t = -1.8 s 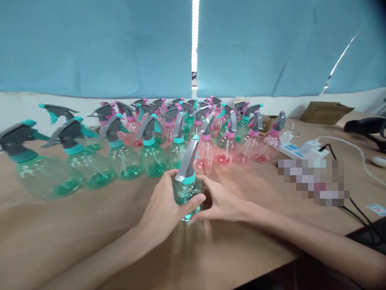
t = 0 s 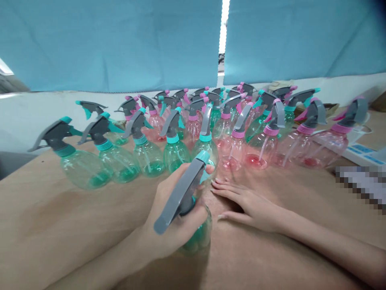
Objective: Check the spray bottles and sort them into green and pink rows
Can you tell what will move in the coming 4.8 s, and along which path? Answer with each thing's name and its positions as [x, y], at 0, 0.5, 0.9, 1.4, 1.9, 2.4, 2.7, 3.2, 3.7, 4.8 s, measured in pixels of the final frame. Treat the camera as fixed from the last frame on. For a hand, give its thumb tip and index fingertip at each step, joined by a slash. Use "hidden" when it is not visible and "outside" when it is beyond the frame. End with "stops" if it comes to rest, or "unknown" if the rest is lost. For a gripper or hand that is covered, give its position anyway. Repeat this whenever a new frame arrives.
green spray bottle with grey trigger head: [191, 217] [192, 218] [179, 229] [174, 228] [175, 225] stops
left hand: [201, 203]/[214, 171] [199, 203]/[212, 173] [185, 216]/[203, 183] [181, 212]/[191, 195] [183, 207]/[194, 175] [185, 203]/[188, 173] [185, 203]/[190, 174] [184, 203]/[189, 173] [181, 206]/[187, 174] unknown

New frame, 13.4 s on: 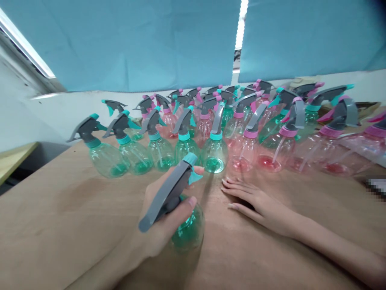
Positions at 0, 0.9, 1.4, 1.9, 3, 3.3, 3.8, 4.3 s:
green spray bottle with grey trigger head: [183, 215] [184, 213] [178, 223] hidden [78, 167] [77, 167] [77, 162] [77, 162]
green spray bottle with grey trigger head: [105, 155] [105, 155] [105, 155] [105, 155] [105, 155] [106, 163] [97, 171] [107, 218]
left hand: [192, 195]/[200, 177] [194, 195]/[200, 168] [190, 234]/[187, 220] unknown
right hand: [230, 208]/[221, 191] [232, 209]/[220, 191] [228, 206]/[219, 193] [155, 197]/[154, 190] [87, 166]/[100, 145] [92, 165]/[103, 147] [81, 177]/[97, 160] [104, 223]/[114, 203]

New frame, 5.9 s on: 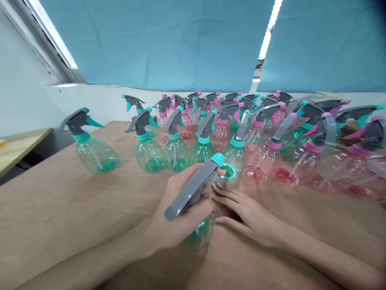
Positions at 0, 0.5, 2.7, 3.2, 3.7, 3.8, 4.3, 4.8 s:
green spray bottle with grey trigger head: [196, 216] [201, 218] [205, 216] [205, 214] [206, 215] stops
left hand: [208, 200]/[221, 185] [215, 204]/[231, 186] [232, 217]/[234, 177] [224, 205]/[231, 175] [224, 209]/[231, 176] [224, 210]/[231, 177] [223, 210]/[225, 194] [221, 202]/[231, 182]

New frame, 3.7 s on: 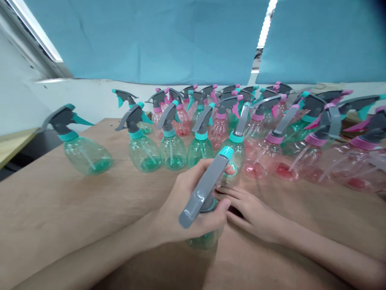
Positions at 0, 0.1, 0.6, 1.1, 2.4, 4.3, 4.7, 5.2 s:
left hand: [224, 210]/[231, 175] [224, 210]/[231, 176] [223, 212]/[225, 196] [221, 203]/[231, 182] [215, 200]/[231, 171] [216, 193]/[229, 162] [218, 199]/[232, 170] [215, 198]/[230, 168]
right hand: [221, 214]/[209, 194] [221, 214]/[209, 194] [220, 215]/[208, 195] [220, 215]/[209, 195] [222, 214]/[211, 195] [237, 213]/[224, 193] stops

